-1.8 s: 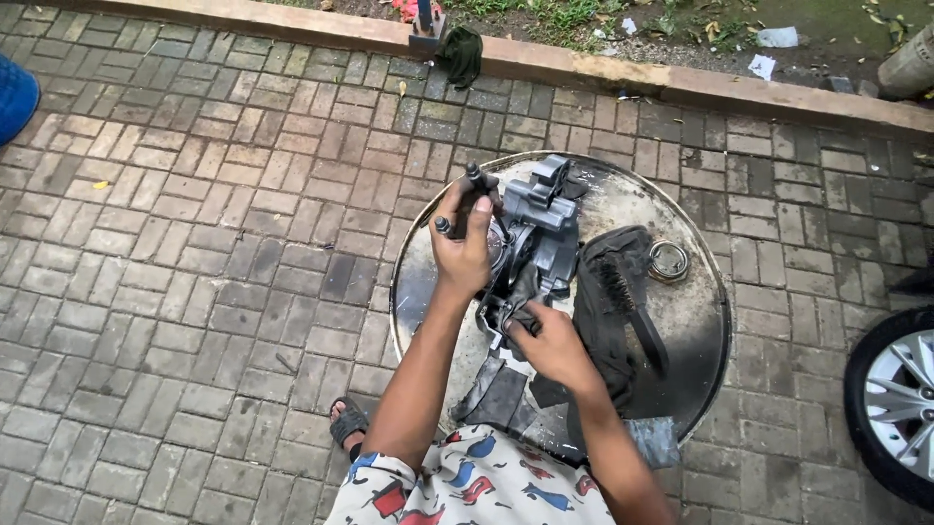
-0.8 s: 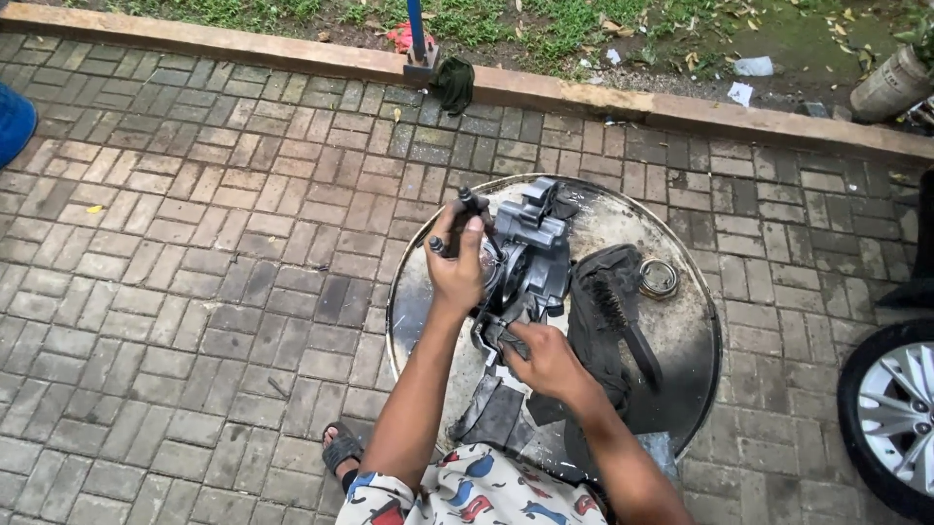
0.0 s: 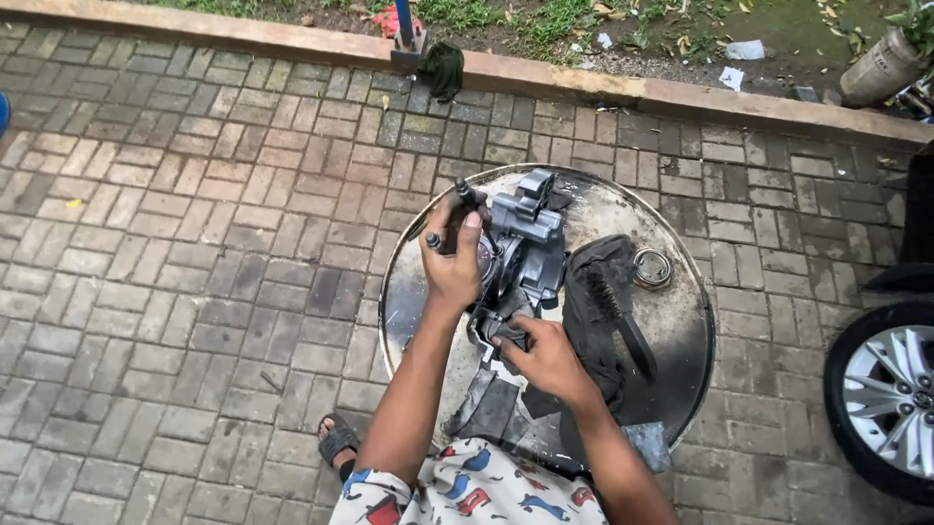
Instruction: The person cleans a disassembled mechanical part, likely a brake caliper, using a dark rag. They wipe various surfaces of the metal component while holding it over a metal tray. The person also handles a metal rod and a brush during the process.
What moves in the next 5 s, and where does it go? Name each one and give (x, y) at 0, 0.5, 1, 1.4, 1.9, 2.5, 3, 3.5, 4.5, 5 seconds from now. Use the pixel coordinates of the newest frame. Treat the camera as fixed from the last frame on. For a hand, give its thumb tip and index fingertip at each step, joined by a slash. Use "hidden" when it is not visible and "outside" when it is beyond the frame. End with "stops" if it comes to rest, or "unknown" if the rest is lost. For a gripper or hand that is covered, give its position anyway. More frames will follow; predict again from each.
gray wiping rag: (509, 332) (549, 314) (511, 329) (537, 319) (510, 318) (505, 326) (513, 315) (511, 278) (501, 301) (503, 300)
right hand: (497, 346)/(500, 339) (547, 325)/(544, 314) (493, 343)/(496, 336) (543, 312)/(544, 304) (497, 317)/(507, 322) (508, 314)/(506, 338) (510, 301)/(510, 310) (501, 317)/(497, 303) (496, 320)/(493, 326) (500, 320)/(489, 332)

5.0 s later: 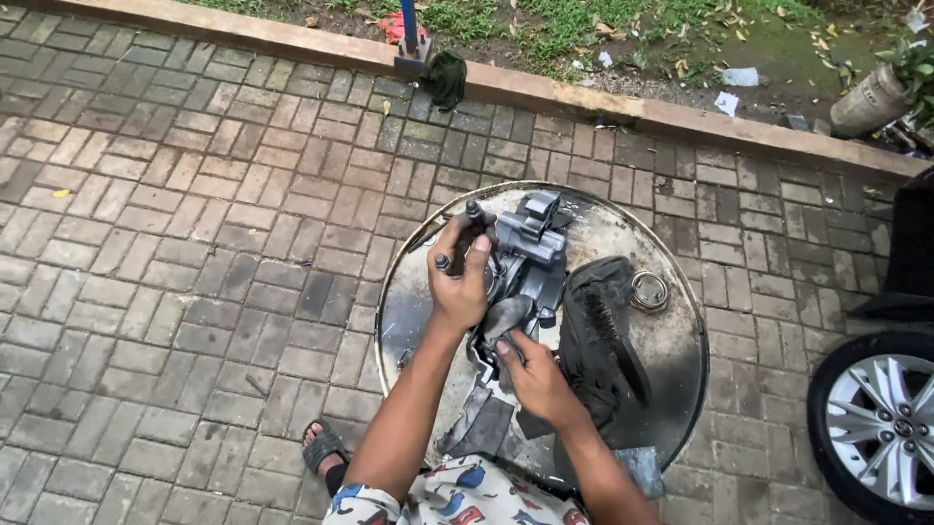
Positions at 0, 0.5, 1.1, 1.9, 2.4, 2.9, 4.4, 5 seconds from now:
gray metal engine casing with long studs: (517, 276) (520, 283) (525, 286) (524, 280) (525, 281) (529, 281) (529, 290) (536, 289)
gray wiping rag: (505, 322) (521, 342) (564, 305) (540, 303) (537, 320) (525, 351) (504, 363) (507, 366)
left hand: (481, 234)/(491, 219) (480, 239)/(490, 223) (482, 236)/(490, 218) (484, 235)/(494, 219) (486, 238)/(496, 219) (483, 240)/(493, 219) (492, 250)/(495, 233) (498, 251)/(506, 233)
right hand: (501, 342)/(490, 354) (516, 358)/(521, 376) (549, 335)/(562, 314) (529, 338)/(530, 324) (530, 369)/(523, 360) (535, 364)/(512, 351) (513, 396)/(503, 360) (508, 395)/(494, 386)

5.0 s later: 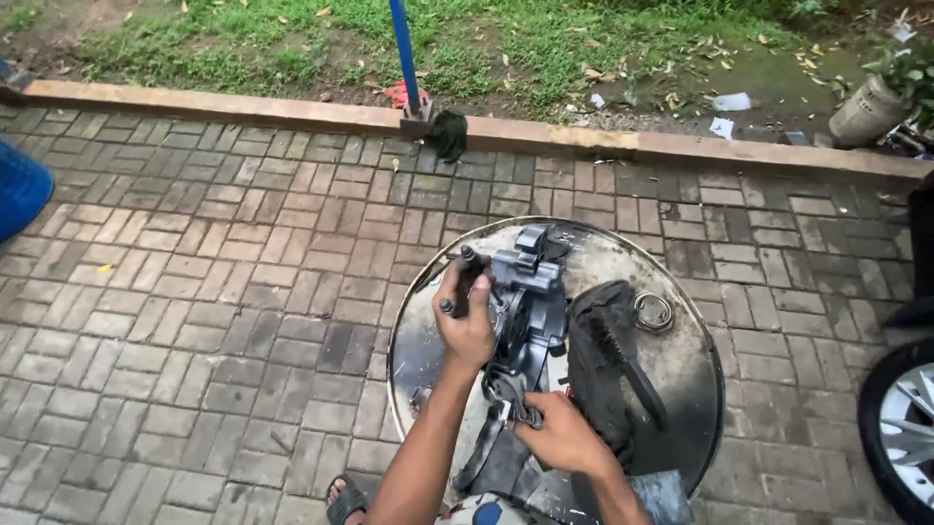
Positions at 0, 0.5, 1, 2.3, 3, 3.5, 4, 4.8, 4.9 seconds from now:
gray metal engine casing with long studs: (521, 312) (519, 309) (515, 316) (510, 322) (515, 328) (516, 330) (509, 331) (504, 326) (506, 321)
gray wiping rag: (509, 394) (528, 390) (550, 267) (535, 264) (556, 257) (544, 248) (536, 255) (533, 257) (532, 243)
left hand: (481, 279)/(490, 264) (476, 280)/(480, 264) (476, 277)/(483, 262) (475, 286)/(479, 278) (477, 292)/(480, 281) (468, 294)/(470, 285) (441, 302)/(445, 292) (430, 305)/(436, 297) (434, 307)/(438, 296)
right hand: (512, 422)/(499, 415) (530, 402)/(524, 409) (527, 294)/(548, 291) (507, 290)/(518, 267) (525, 286)/(552, 262) (522, 267)/(531, 253) (542, 256)/(539, 289) (543, 261)/(535, 288) (534, 252)/(524, 284)

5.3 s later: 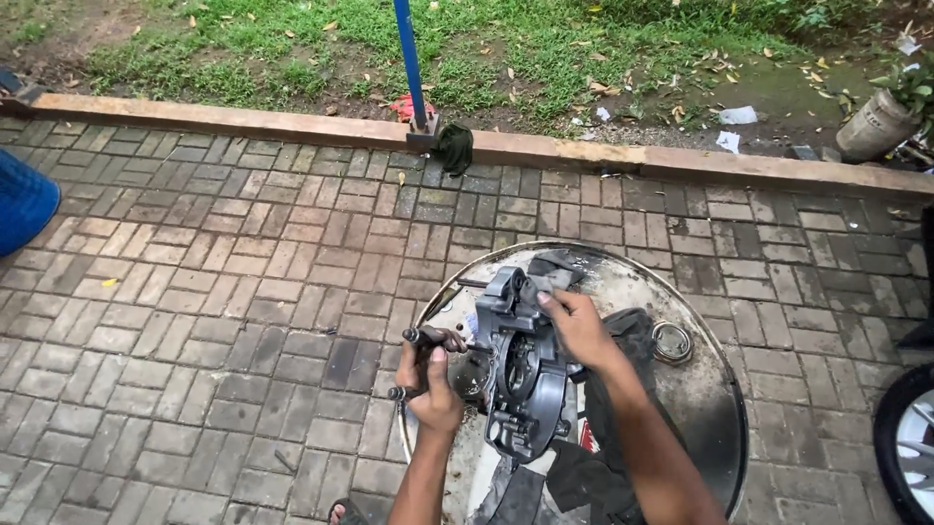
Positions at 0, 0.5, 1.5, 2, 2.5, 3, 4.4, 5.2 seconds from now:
gray metal engine casing with long studs: (517, 365) (529, 366) (533, 369) (538, 367) (548, 369) (548, 364) (524, 429) (525, 372)
gray wiping rag: (541, 295) (575, 318) (562, 304) (563, 298) (578, 306) (535, 362) (600, 388) (584, 359)
left hand: (436, 356)/(437, 336) (471, 345)/(473, 327) (483, 340)/(488, 324) (505, 330)/(503, 322) (514, 329)/(517, 320) (512, 333)/(513, 318) (505, 302)/(432, 286) (525, 269)/(452, 249)
right hand: (539, 296)/(524, 294) (584, 329)/(582, 351) (547, 335)/(549, 325) (537, 336)/(546, 320) (566, 338)/(558, 322) (543, 410)/(537, 415) (584, 384)/(578, 387) (552, 387)/(582, 381)

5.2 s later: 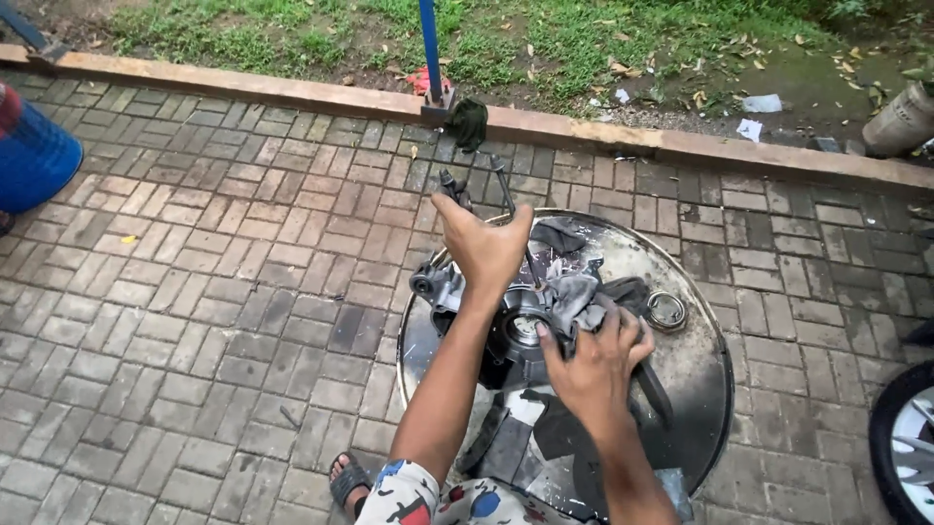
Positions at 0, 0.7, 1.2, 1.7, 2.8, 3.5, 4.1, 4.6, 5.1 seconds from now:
gray wiping rag: (572, 306) (585, 366) (570, 317) (574, 374) (593, 393) (580, 337) (614, 358) (577, 358) (577, 350)
left hand: (519, 213)/(450, 192) (549, 209)/(459, 184) (540, 206)/(451, 183) (527, 208)/(441, 185) (511, 195)/(432, 177) (526, 197)/(443, 177) (552, 197)/(466, 172) (539, 203)/(455, 178) (514, 208)/(430, 188)
right hand: (540, 332)/(570, 328) (571, 416)/(572, 390) (586, 357)/(556, 311) (578, 391)/(569, 406) (621, 401)/(601, 393) (570, 389)/(566, 375) (620, 371)/(621, 342) (570, 382)/(560, 373) (559, 384)/(551, 383)

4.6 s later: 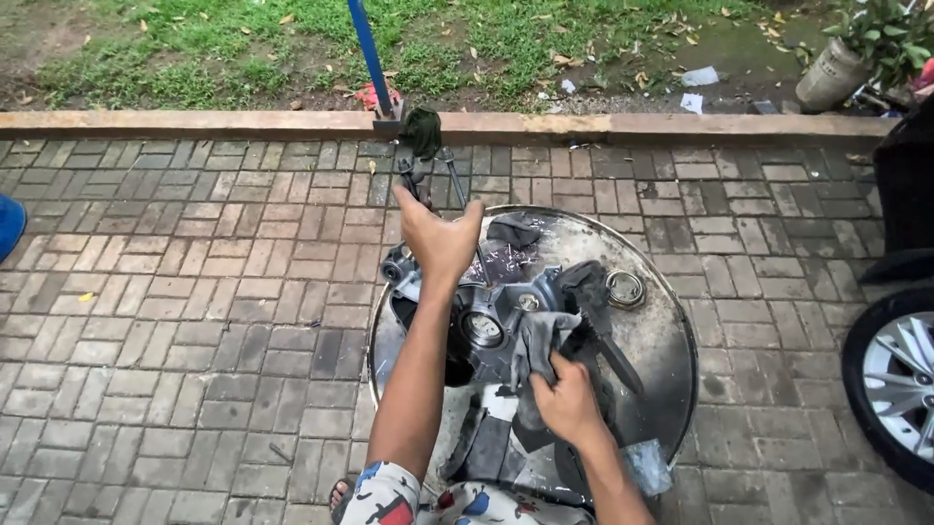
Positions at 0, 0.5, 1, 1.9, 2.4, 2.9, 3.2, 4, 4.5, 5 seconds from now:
gray metal engine casing with long studs: (482, 312) (471, 318) (460, 322) (454, 313) (446, 312) (449, 316) (452, 319) (444, 325) (447, 333) (448, 332)
gray wiping rag: (540, 347) (538, 340) (528, 356) (527, 332) (517, 337) (521, 326) (527, 328) (506, 369) (490, 353) (502, 374)
left hand: (476, 202)/(392, 188) (452, 210)/(368, 201) (438, 213)/(360, 201) (421, 214)/(363, 200) (402, 218)/(347, 200) (408, 224)/(350, 208) (409, 226)/(343, 211) (400, 219)/(361, 210) (417, 227)/(336, 222) (424, 230)/(344, 230)
right hand: (535, 372)/(525, 365) (525, 375)/(518, 376) (520, 382)/(510, 361) (511, 372)/(524, 342) (515, 378)/(517, 346) (515, 372)/(520, 335) (526, 367)/(529, 331) (510, 404)/(500, 337) (496, 391)/(480, 328) (513, 410)/(494, 346)

